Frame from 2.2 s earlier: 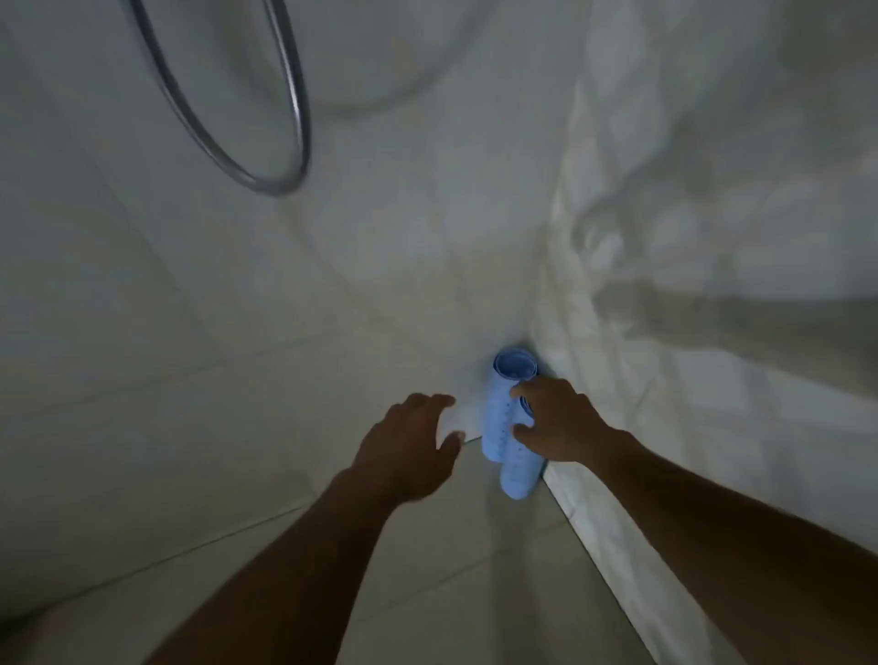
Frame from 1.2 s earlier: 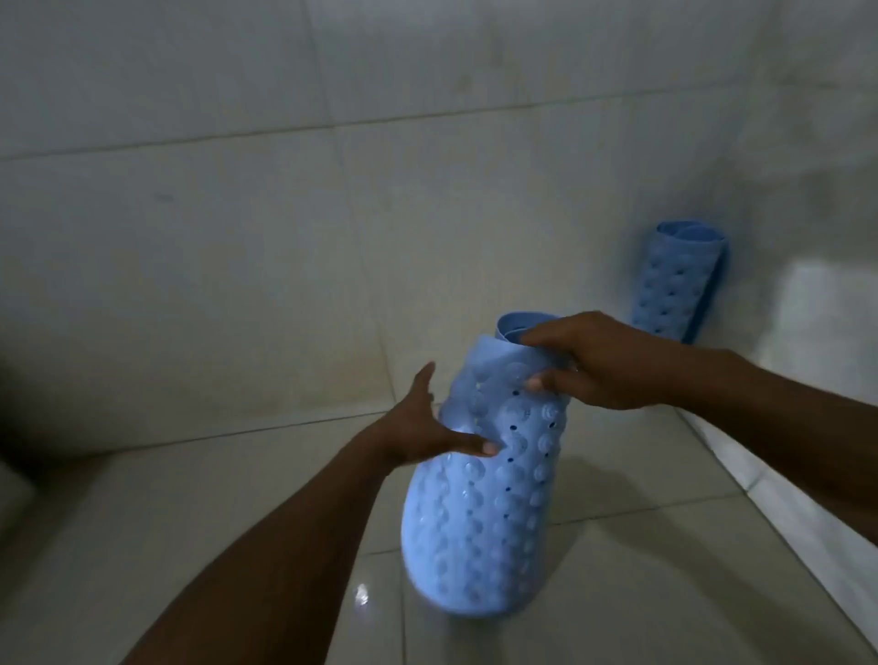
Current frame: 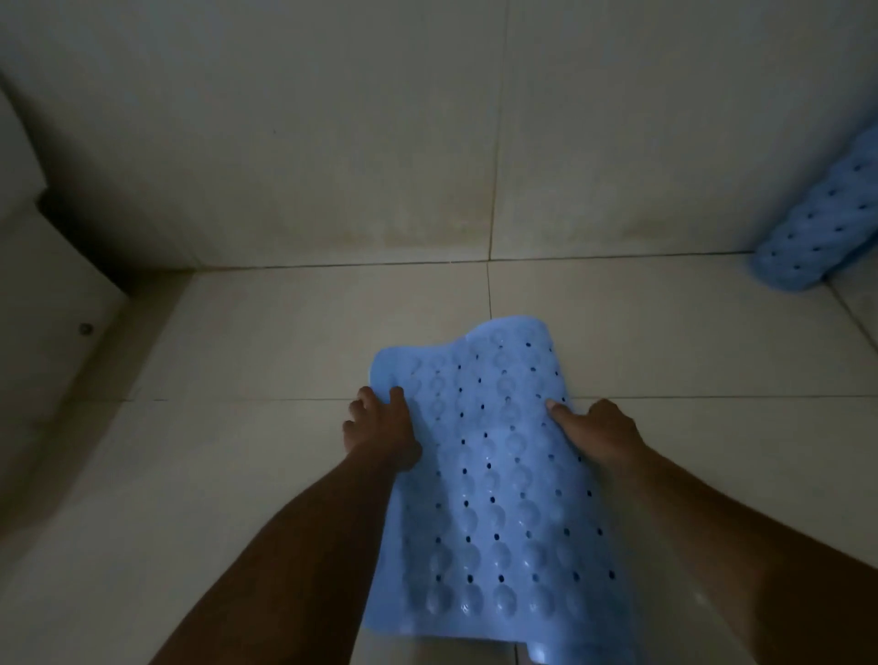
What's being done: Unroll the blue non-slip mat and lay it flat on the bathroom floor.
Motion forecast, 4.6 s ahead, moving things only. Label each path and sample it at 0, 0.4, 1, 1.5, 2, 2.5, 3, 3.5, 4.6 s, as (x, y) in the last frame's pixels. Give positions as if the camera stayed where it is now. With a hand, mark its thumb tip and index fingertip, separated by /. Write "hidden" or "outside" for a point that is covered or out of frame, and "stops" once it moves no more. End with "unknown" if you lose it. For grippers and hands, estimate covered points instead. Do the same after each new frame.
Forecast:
blue non-slip bath mat: (494, 487) (495, 500) (526, 498) (553, 498) (561, 487) (565, 473) (575, 465) (582, 468) (582, 469)
left hand: (416, 441)/(394, 389) (474, 461)/(462, 404) (503, 452)/(474, 409) (560, 471)/(525, 417) (559, 472)/(519, 411) (558, 473)/(517, 413) (560, 474)/(518, 412) (559, 475)/(518, 413) (551, 481)/(515, 419)
right hand: (542, 401)/(591, 416) (535, 416)/(550, 438) (579, 391)/(572, 422) (608, 402)/(616, 406) (653, 395)/(651, 403) (685, 403)/(689, 395) (688, 406)/(758, 382) (707, 404)/(777, 390) (647, 468)/(690, 421)

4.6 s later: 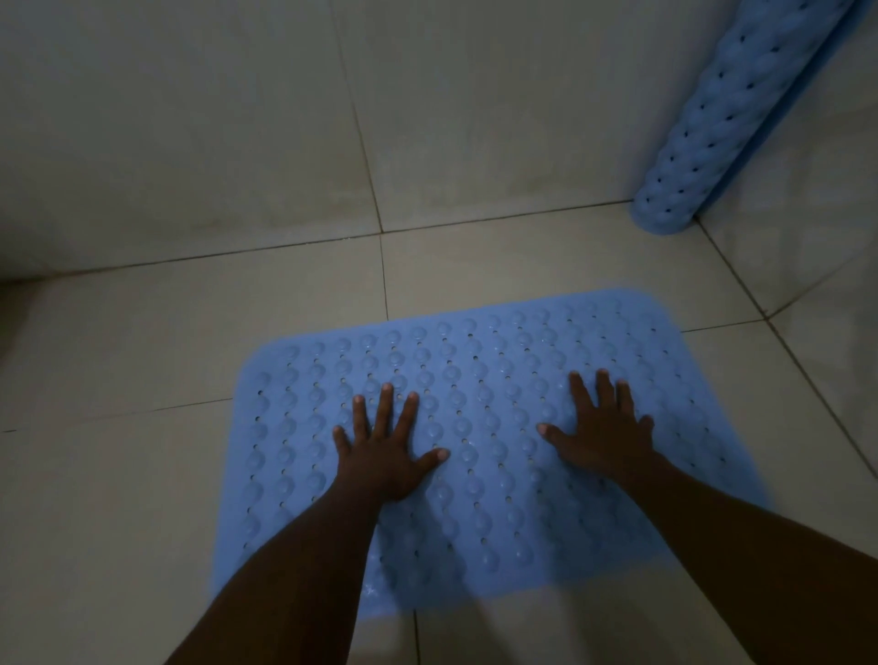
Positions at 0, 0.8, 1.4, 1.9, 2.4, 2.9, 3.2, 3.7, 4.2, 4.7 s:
left hand: (446, 449)/(412, 392) (530, 367)/(508, 321) (535, 371)/(508, 323) (447, 379)/(420, 337) (329, 396)/(300, 359) (332, 399)/(302, 361) (331, 397)/(299, 360) (545, 441)/(523, 393) (583, 463)/(563, 408) (555, 467)/(529, 408)
right hand: (538, 422)/(577, 370) (568, 333)/(586, 308) (561, 339)/(581, 309) (507, 336)/(524, 308) (363, 375)/(379, 337) (357, 377)/(379, 334) (364, 379)/(383, 342) (597, 421)/(613, 387) (622, 439)/(646, 395) (593, 433)/(612, 402)

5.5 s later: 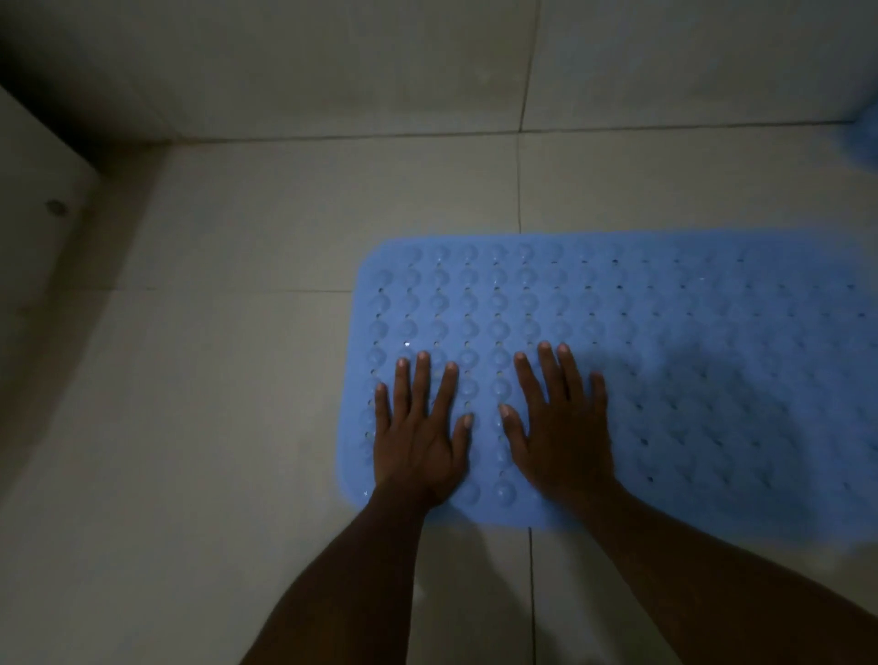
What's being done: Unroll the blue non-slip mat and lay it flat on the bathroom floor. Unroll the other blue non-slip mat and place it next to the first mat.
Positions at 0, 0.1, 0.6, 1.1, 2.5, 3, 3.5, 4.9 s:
blue non-slip bath mat: (864, 137) (864, 137) (864, 137) (864, 137) outside outside outside outside
left hand: (465, 414)/(444, 361) (466, 415)/(444, 361) (468, 406)/(443, 355) (605, 308)/(597, 222) outside outside outside (736, 30)/outside
right hand: (510, 411)/(526, 360) (509, 410)/(528, 358) (499, 415)/(520, 370) (739, 263)/(765, 185) outside outside outside outside

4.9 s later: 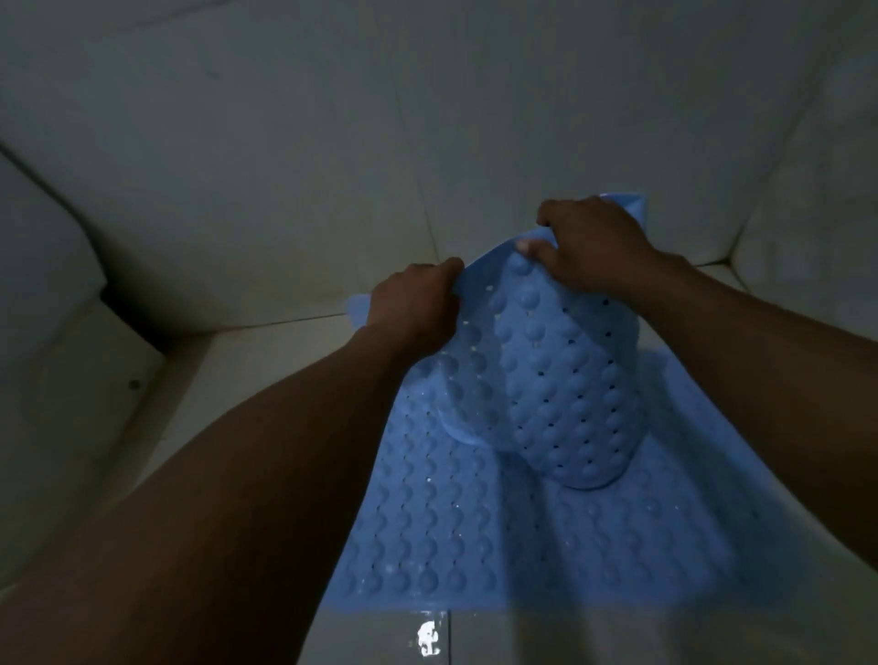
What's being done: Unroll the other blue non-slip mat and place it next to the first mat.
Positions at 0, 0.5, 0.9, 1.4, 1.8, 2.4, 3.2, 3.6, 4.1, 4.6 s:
blue non-slip bath mat: (535, 363) (512, 435) (459, 497) (449, 609) outside outside outside outside outside outside
left hand: (456, 291)/(453, 275) (447, 360)/(449, 336) (370, 446)/(366, 426) (343, 527)/(334, 490) outside/(319, 629) (383, 634)/(376, 602) outside/(420, 642) outside outside outside
right hand: (517, 237)/(546, 230) (529, 335)/(577, 329) (466, 431)/(474, 389) (474, 524)/(514, 482) outside/(492, 613) (480, 635)/(509, 595) outside/(597, 638) outside outside outside

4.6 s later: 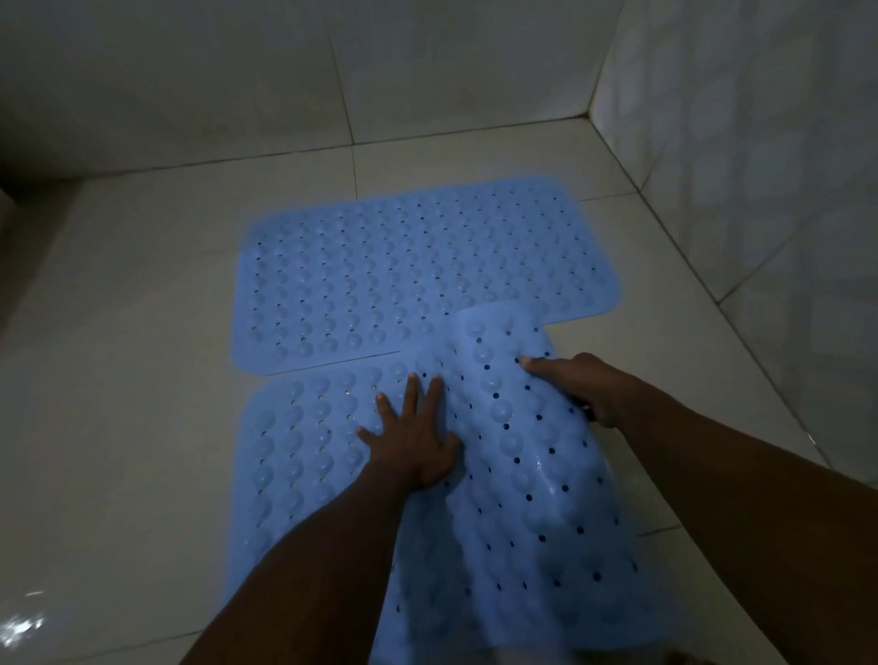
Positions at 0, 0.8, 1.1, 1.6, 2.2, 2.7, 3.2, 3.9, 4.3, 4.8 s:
blue non-slip bath mat: (466, 494) (482, 480) (480, 477) (478, 479) (482, 478) (481, 475) (493, 466) stops
left hand: (461, 428)/(434, 376) (498, 454)/(459, 381) (486, 461)/(458, 380) (539, 439)/(504, 374) (552, 443)/(520, 377) (551, 442)/(520, 376) (526, 415)/(504, 366) (545, 368)/(531, 331) (548, 368)/(533, 330) (356, 420)/(334, 379)
right hand: (517, 362)/(540, 380) (577, 365)/(604, 365) (587, 352)/(620, 349) (608, 361)/(661, 340) (567, 390)/(612, 355) (567, 387)/(613, 349) (568, 368)/(596, 337) (575, 345)/(598, 318) (574, 342)/(595, 318) (416, 389)/(429, 355)

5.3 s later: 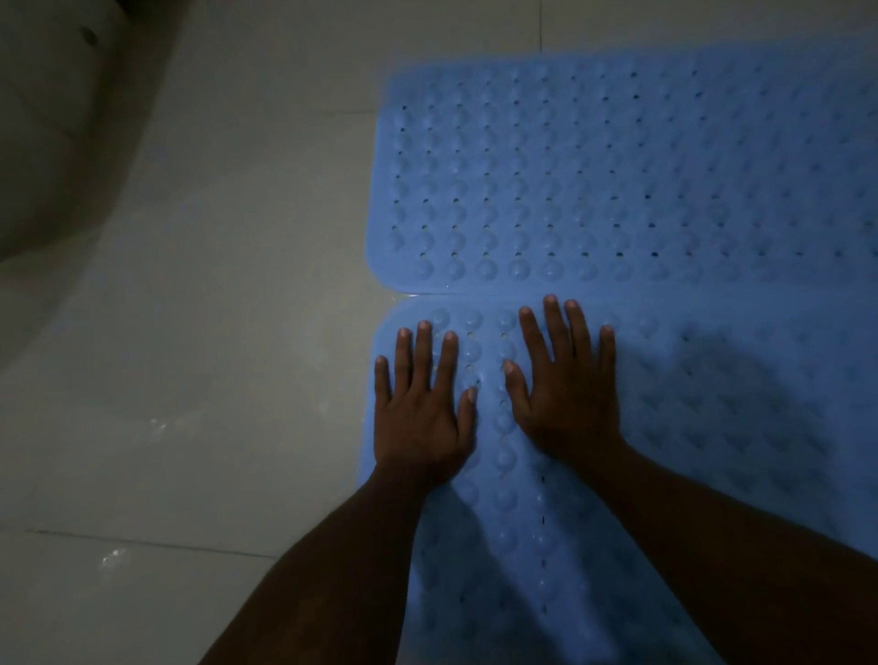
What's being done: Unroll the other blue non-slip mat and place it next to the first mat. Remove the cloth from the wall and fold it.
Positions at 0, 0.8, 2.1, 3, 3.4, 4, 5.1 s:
left hand: (467, 388)/(443, 333) (530, 490)/(502, 418) (553, 516)/(519, 441) (820, 523)/(817, 452) (839, 527)/(822, 449) (769, 287)/(801, 152) unknown
right hand: (517, 364)/(535, 311) (596, 466)/(612, 410) (582, 520)/(603, 456) outside (873, 511)/outside outside unknown

